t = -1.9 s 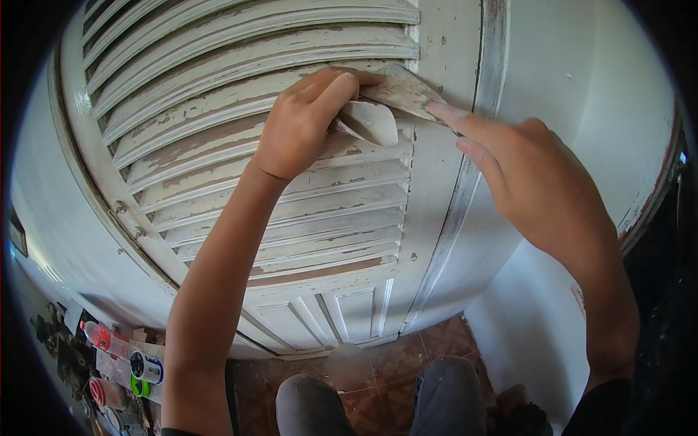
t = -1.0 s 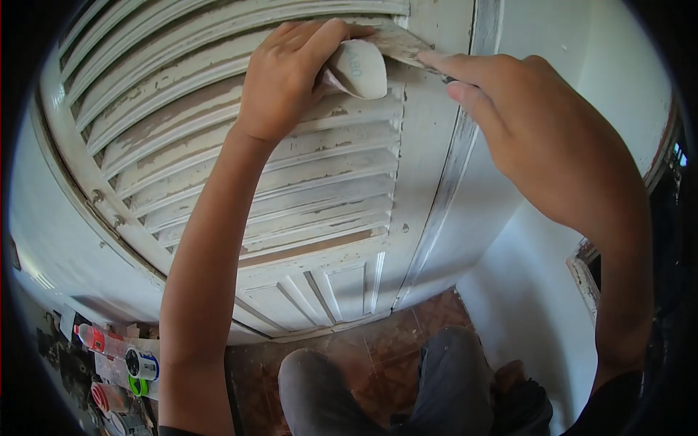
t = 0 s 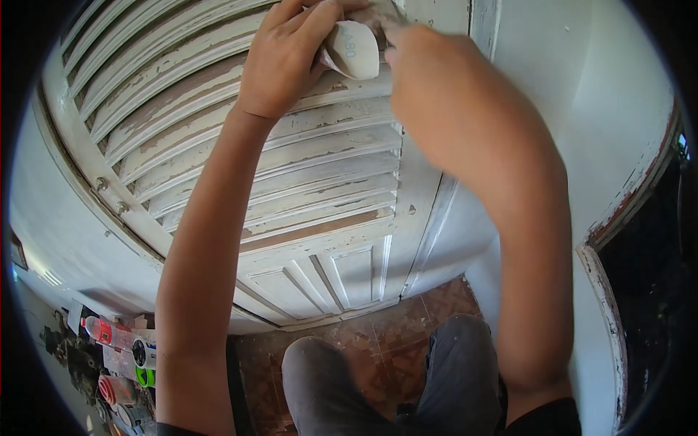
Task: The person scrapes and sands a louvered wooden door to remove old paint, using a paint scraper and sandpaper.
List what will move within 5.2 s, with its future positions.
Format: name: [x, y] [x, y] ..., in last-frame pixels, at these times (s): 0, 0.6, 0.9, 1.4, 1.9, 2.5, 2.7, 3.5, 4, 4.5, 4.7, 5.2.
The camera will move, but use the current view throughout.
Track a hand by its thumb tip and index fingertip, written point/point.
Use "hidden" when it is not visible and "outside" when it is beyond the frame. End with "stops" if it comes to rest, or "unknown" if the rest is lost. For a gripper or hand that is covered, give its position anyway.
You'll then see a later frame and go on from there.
metal paint scraper with black handle: [388, 24] [402, 37] [411, 34] [404, 22] [416, 17] [416, 10] [421, 12] [428, 37] [429, 27] [429, 29] [425, 24] [420, 22]
folded piece of sandpaper: [352, 50] [353, 62] [354, 67] [354, 62] [358, 55] [356, 42] [352, 43] [376, 60] [370, 51] [368, 49] [369, 45] [374, 43]
left hand: [329, 45]/[340, 16] [342, 57]/[360, 15] [350, 56]/[374, 16] [335, 47]/[368, 11] [342, 43]/[376, 9] [345, 43]/[380, 8] [343, 43]/[381, 8] [360, 61]/[402, 18] [364, 51]/[398, 14] [364, 52]/[397, 12] [362, 46]/[396, 11] [358, 45]/[391, 8]
right hand: [409, 77]/[413, 68] [450, 120]/[433, 67] [474, 126]/[440, 57] [470, 93]/[437, 44] [483, 90]/[455, 40] [483, 82]/[457, 47] [485, 80]/[458, 42] [486, 106]/[459, 43] [488, 98]/[461, 40] [472, 78]/[450, 42] [468, 64]/[446, 36] [467, 64]/[444, 38]

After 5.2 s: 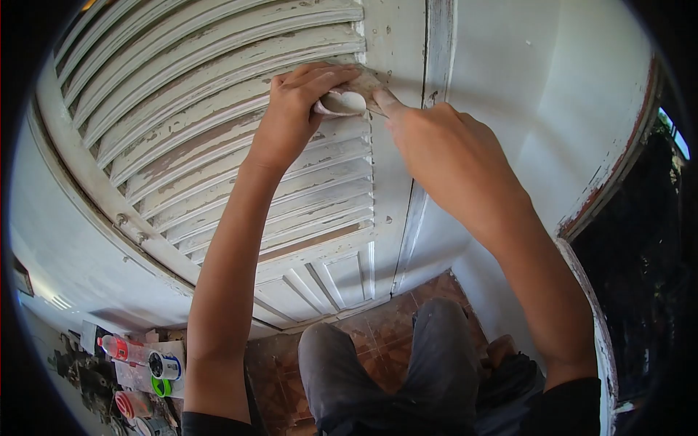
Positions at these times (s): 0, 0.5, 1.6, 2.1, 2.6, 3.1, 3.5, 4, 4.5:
metal paint scraper with black handle: [373, 94] [376, 93] [384, 103] [383, 93] [380, 94] [383, 95] [384, 103] [402, 111] [396, 119]
folded piece of sandpaper: [341, 104] [343, 107] [339, 110] [342, 98] [341, 107] [340, 106] [339, 108] [325, 98] [347, 146]
left hand: [330, 106]/[354, 72] [337, 108]/[357, 73] [340, 107]/[363, 80] [326, 99]/[359, 77] [343, 109]/[361, 72] [345, 108]/[370, 73] [339, 107]/[373, 78] [338, 109]/[360, 71] [351, 115]/[352, 93]
right hand: [408, 128]/[393, 102] [423, 142]/[402, 104] [420, 142]/[400, 105] [418, 122]/[400, 95] [418, 135]/[411, 126] [432, 133]/[404, 95] [427, 155]/[403, 109] [417, 149]/[408, 121] [405, 154]/[393, 140]

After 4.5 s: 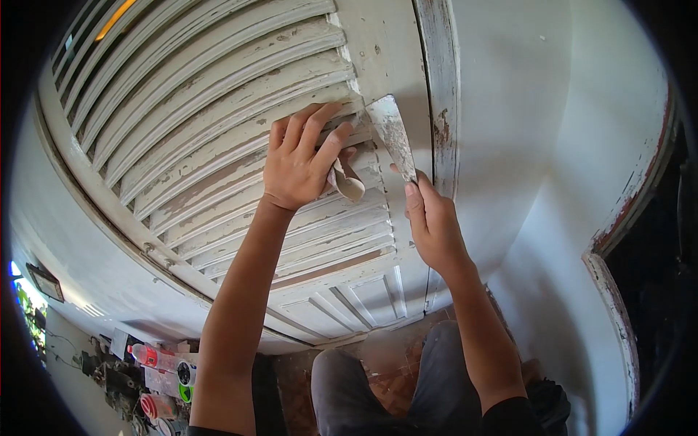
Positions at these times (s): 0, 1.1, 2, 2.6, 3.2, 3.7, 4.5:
metal paint scraper with black handle: [398, 147] [395, 168] [402, 165] [403, 158] [408, 160] [409, 159] [401, 146]
folded piece of sandpaper: [347, 182] [350, 180] [354, 174] [353, 170] [355, 167] [361, 162] [358, 156]
left hand: [350, 148]/[347, 125] [357, 158]/[378, 125] [353, 153]/[378, 124] [348, 147]/[375, 117] [348, 147]/[374, 112] [352, 144]/[375, 107] [356, 144]/[367, 101]
right hand: [409, 186]/[398, 170] [397, 196]/[414, 155] [408, 195]/[420, 154] [407, 188]/[421, 147] [409, 184]/[421, 142] [411, 184]/[424, 141] [404, 175]/[423, 131]

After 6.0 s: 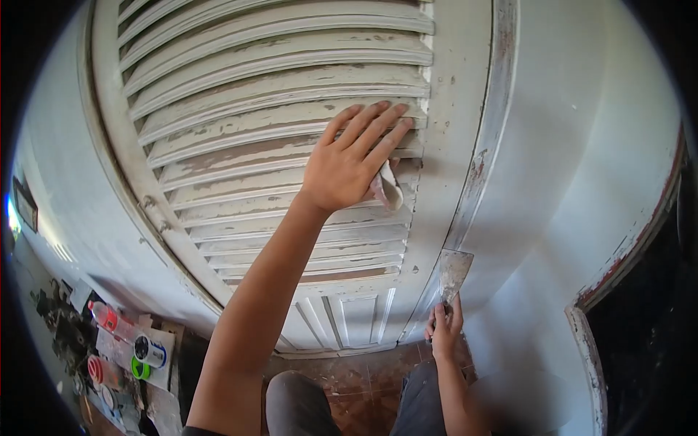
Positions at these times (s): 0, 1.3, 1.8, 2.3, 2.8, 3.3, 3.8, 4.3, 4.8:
metal paint scraper with black handle: [452, 279] [470, 234] [452, 149] [426, 203] [421, 204] [399, 198] stops
folded piece of sandpaper: [387, 189] [395, 196] [384, 190] [377, 220] [446, 173] [433, 125] [424, 118] [417, 110] [421, 113]
left hand: [391, 156]/[407, 121] [406, 173]/[407, 148] [396, 160]/[411, 127] [380, 197]/[392, 179] [388, 195]/[390, 178] [381, 186]/[369, 178] stops
right hand: [438, 305]/[447, 287] [469, 276]/[476, 249] [491, 194]/[473, 158] [463, 245]/[454, 207] [470, 186]/[472, 172] [449, 154]/[423, 115] [441, 135]/[419, 110] [427, 133]/[407, 102] [436, 131]/[414, 101]

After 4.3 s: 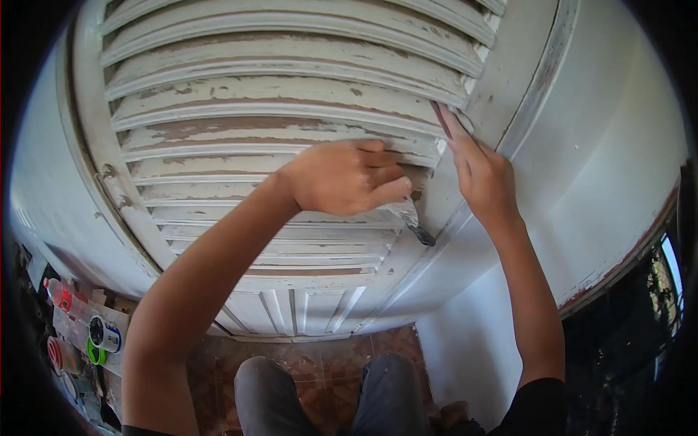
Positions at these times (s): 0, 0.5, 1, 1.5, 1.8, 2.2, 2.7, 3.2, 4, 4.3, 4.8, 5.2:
folded piece of sandpaper: [449, 120] [453, 124] [482, 149] [457, 132] [456, 137] [452, 123] [455, 127] [453, 123] [451, 121] [494, 205] [473, 242] [457, 266]
right hand: [451, 145]/[444, 109] [461, 147]/[451, 110] [482, 151]/[486, 138] [452, 135]/[456, 128] [455, 136]/[454, 131] [453, 127]/[451, 126] [456, 130]/[453, 133] [452, 125]/[450, 128] [454, 125]/[453, 129] [495, 209]/[492, 210] [427, 336]/[427, 335] [424, 336]/[426, 332]

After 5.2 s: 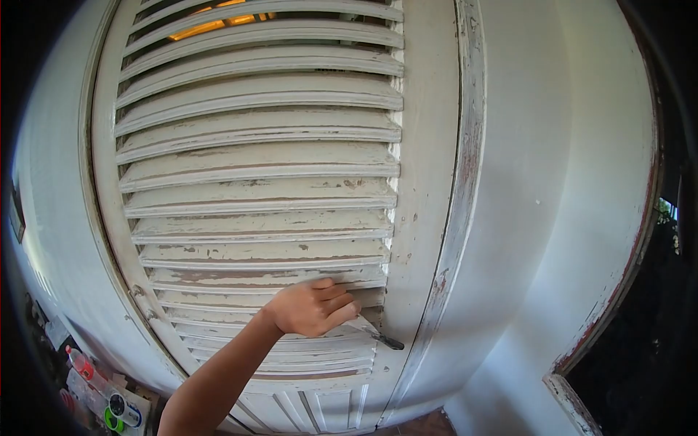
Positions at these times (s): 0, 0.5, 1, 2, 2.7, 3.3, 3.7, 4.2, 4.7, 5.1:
metal paint scraper with black handle: [368, 327] [359, 334] [354, 341] [351, 336] [354, 333] [359, 336] [362, 337] [352, 344] [339, 346] [340, 347]
folded piece of sandpaper: [430, 355] [423, 377] [402, 263] [380, 250] [396, 260] [430, 379] [397, 414] [413, 414] [429, 393] [374, 370]
right hand: [435, 417]/[437, 413] [420, 380]/[427, 374] [409, 266]/[405, 247] [387, 251]/[378, 241] [396, 262]/[390, 253] [430, 384]/[432, 369] [392, 419]/[390, 414] [404, 418]/[412, 410] [421, 397]/[425, 390] [375, 371]/[374, 366]

